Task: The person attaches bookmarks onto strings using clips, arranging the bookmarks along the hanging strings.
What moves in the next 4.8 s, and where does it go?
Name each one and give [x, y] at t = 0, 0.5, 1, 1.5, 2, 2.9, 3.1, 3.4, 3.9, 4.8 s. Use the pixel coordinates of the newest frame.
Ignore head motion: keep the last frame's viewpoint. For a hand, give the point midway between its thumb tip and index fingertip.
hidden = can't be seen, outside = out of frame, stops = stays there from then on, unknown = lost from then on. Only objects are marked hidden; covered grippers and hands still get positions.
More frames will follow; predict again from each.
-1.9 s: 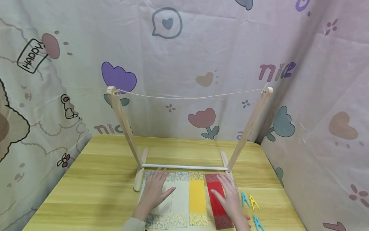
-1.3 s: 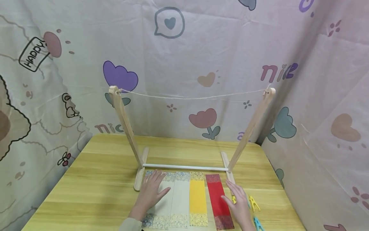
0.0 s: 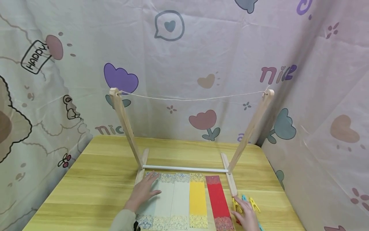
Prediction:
left hand: [155, 185] [153, 186] [153, 186] [152, 186] [150, 188] [150, 190] [150, 192] [148, 192] [150, 189] [149, 181]
right hand: [231, 207] [232, 209] [232, 211] [232, 212] [234, 211] [235, 210] [234, 210] [234, 210] [235, 209] [238, 201]

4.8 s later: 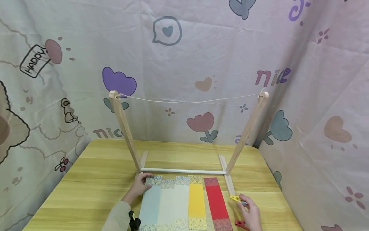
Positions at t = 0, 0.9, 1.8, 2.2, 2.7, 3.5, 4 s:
light blue bookmark: [150, 204] [147, 198] [166, 184] [174, 178] [181, 171] [190, 159] [195, 152]
yellow clothespin: [236, 198] [237, 194] [236, 180] [236, 173] [238, 162] [247, 135] [254, 117]
left hand: [148, 184] [147, 175] [163, 164] [170, 158] [177, 152] [188, 141] [193, 135]
right hand: [236, 202] [238, 196] [237, 183] [239, 175] [241, 162] [251, 137] [259, 116]

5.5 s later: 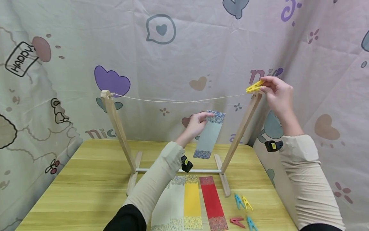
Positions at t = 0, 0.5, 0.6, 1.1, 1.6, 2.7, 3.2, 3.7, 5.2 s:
light blue bookmark: [209, 135] [215, 131] [217, 129] [221, 127] [222, 126] [227, 124] stops
yellow clothespin: [255, 87] [253, 88] [253, 90] [249, 90] [244, 94] [239, 100] stops
left hand: [209, 118] [216, 114] [217, 114] [220, 112] [221, 111] [227, 109] [225, 111] [220, 111] [196, 128]
right hand: [259, 82] [257, 82] [256, 82] [252, 83] [248, 87] [242, 93] [238, 97] [238, 94] [251, 110]

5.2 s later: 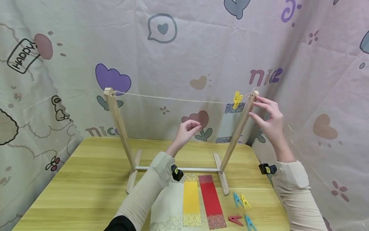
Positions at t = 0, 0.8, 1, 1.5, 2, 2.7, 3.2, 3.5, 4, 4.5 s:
left hand: [196, 127] [183, 142] [180, 145] [176, 152] [173, 158] [170, 165] [166, 170] [164, 173] [164, 176] [166, 182]
right hand: [251, 110] [247, 131] [245, 135] [243, 147] [240, 157] [235, 170] [233, 181] [231, 188] [231, 201] [233, 211]

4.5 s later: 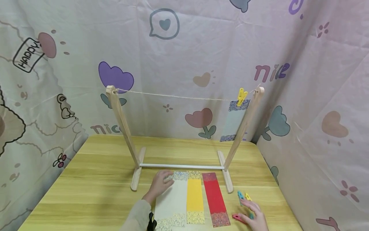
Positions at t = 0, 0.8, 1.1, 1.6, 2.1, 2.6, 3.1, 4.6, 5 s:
cream bookmark: [164, 202] [164, 202] [163, 202] [163, 203] [166, 204] [167, 204] [166, 200] [168, 196] [168, 192]
red clothespin: [238, 218] [238, 218] [239, 217] [238, 218] [238, 216] [241, 211] [241, 210] [239, 201] [237, 194]
left hand: [169, 179] [168, 188] [167, 188] [164, 188] [163, 189] [163, 186] [162, 181] [163, 173] [164, 169]
right hand: [237, 210] [237, 220] [237, 222] [237, 222] [238, 221] [240, 215] [242, 213] [240, 204] [238, 196]

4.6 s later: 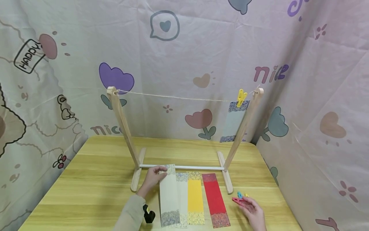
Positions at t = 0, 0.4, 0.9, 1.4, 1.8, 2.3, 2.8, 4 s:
cream bookmark: [169, 196] [169, 192] [171, 186] [173, 181] [174, 179] [176, 173] [177, 171] [185, 158]
red clothespin: [239, 201] [237, 194] [237, 185] [237, 174] [236, 166] [235, 156] [234, 148] [236, 119]
left hand: [163, 173] [164, 170] [166, 165] [170, 161] [171, 158] [174, 154] [175, 153] [184, 140]
right hand: [240, 205] [238, 197] [238, 187] [239, 177] [238, 170] [238, 160] [235, 149] [239, 119]

